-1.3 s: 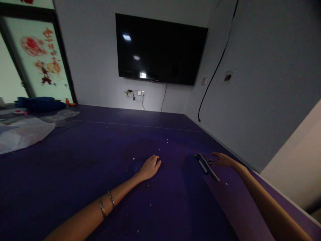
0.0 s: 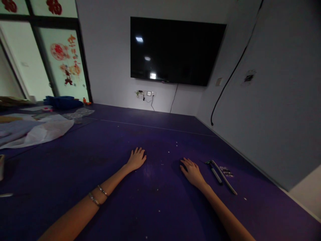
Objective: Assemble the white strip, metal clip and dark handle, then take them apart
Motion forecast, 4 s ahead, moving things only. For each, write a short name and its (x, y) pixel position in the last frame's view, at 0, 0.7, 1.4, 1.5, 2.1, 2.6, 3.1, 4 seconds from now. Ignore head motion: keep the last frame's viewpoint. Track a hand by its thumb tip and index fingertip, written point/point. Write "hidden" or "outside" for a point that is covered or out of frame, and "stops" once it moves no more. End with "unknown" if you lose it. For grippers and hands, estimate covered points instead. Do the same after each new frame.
grey and black razor handle: (215, 173) (215, 173) (213, 169) (213, 169) (214, 170) (192, 156) (177, 155) (159, 158)
long white curved strip: (224, 177) (224, 177) (224, 177) (224, 177) (224, 177) (224, 177) (224, 177) (220, 170)
left hand: (146, 156)/(145, 151) (146, 156)/(145, 151) (146, 155)/(144, 151) (146, 155)/(144, 151) (147, 155)/(145, 150) (180, 154)/(179, 160) (181, 153)/(177, 162) (161, 154)/(159, 154)
right hand: (181, 166)/(180, 161) (184, 165)/(182, 159) (217, 174)/(215, 174) (218, 175)/(216, 174) (218, 175)/(215, 176) (196, 161)/(193, 163) (181, 162)/(179, 161) (216, 170)/(217, 174)

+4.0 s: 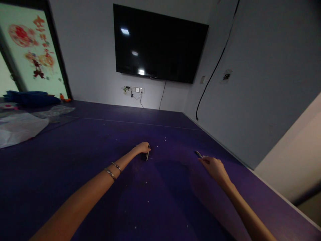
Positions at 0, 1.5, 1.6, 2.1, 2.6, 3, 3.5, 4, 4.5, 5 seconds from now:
long white curved strip: (202, 157) (189, 156) (175, 154) (156, 155) stops
small dark metal clip: (208, 159) (208, 159) (208, 159) (208, 159) (208, 159) (208, 159) (209, 159) (208, 158) (174, 152) (163, 152)
left hand: (150, 150)/(148, 149) (147, 149)/(144, 154) (146, 148)/(144, 154) (145, 148)/(143, 153) (143, 146)/(143, 152) (143, 146)/(143, 153) stops
right hand: (199, 159)/(201, 162) (189, 156)/(191, 162) (175, 155)/(177, 158) (155, 155)/(157, 157) (173, 152)/(173, 150) (208, 160)/(202, 154) (213, 162)/(205, 155) (210, 161)/(204, 156) (176, 156)/(171, 150) (165, 155)/(161, 151)

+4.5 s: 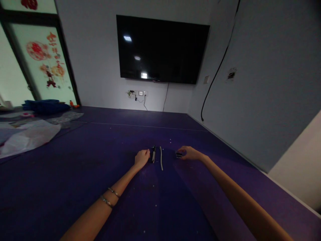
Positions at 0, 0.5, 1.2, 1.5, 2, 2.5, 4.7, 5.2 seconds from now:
grey and black razor handle: (153, 155) (153, 155) (153, 155) (153, 155) (153, 155) (153, 155) hidden (141, 152)
small dark metal clip: (180, 155) (168, 155) stops
left hand: (149, 150)/(150, 158) (149, 150)/(150, 158) (147, 149)/(147, 150) (143, 152)/(142, 147) (143, 152)/(143, 147) (142, 149)/(142, 147) unknown
right hand: (182, 158)/(177, 152) (171, 158)/(167, 153) (178, 153)/(177, 148) (181, 158)/(181, 153) stops

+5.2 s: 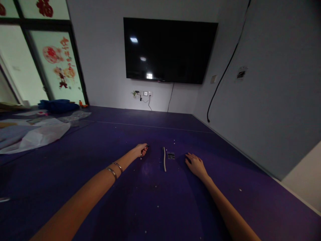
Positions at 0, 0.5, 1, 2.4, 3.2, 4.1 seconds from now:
grey and black razor handle: (144, 151) (144, 152) (144, 152) (159, 144) stops
long white curved strip: (165, 159) (165, 159) (165, 159) (165, 159) (165, 159) (173, 145)
left hand: (147, 145)/(147, 148) (147, 146)/(147, 149) (147, 145)/(147, 149) (163, 142)/(162, 141) stops
right hand: (186, 160)/(186, 155) (186, 160)/(185, 155) (186, 160)/(185, 155) (186, 160)/(185, 156) (183, 155)/(181, 155) (175, 147)/(174, 151)

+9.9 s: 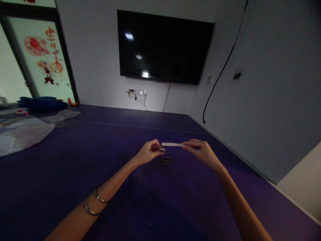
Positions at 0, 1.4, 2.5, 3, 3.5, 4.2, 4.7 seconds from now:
long white curved strip: (177, 145) (180, 146) (176, 149) (177, 145) (184, 135) (179, 133) (180, 147)
left hand: (164, 155)/(160, 150) (165, 155)/(161, 151) (166, 156)/(161, 151) (166, 157)/(160, 151) (166, 156)/(160, 151) (158, 143)/(160, 142) (160, 145)/(158, 143)
right hand: (184, 147)/(180, 146) (186, 149)/(182, 147) (184, 149)/(180, 147) (184, 147)/(181, 145) (190, 140)/(187, 137) (181, 142)/(180, 133) (179, 150)/(177, 140)

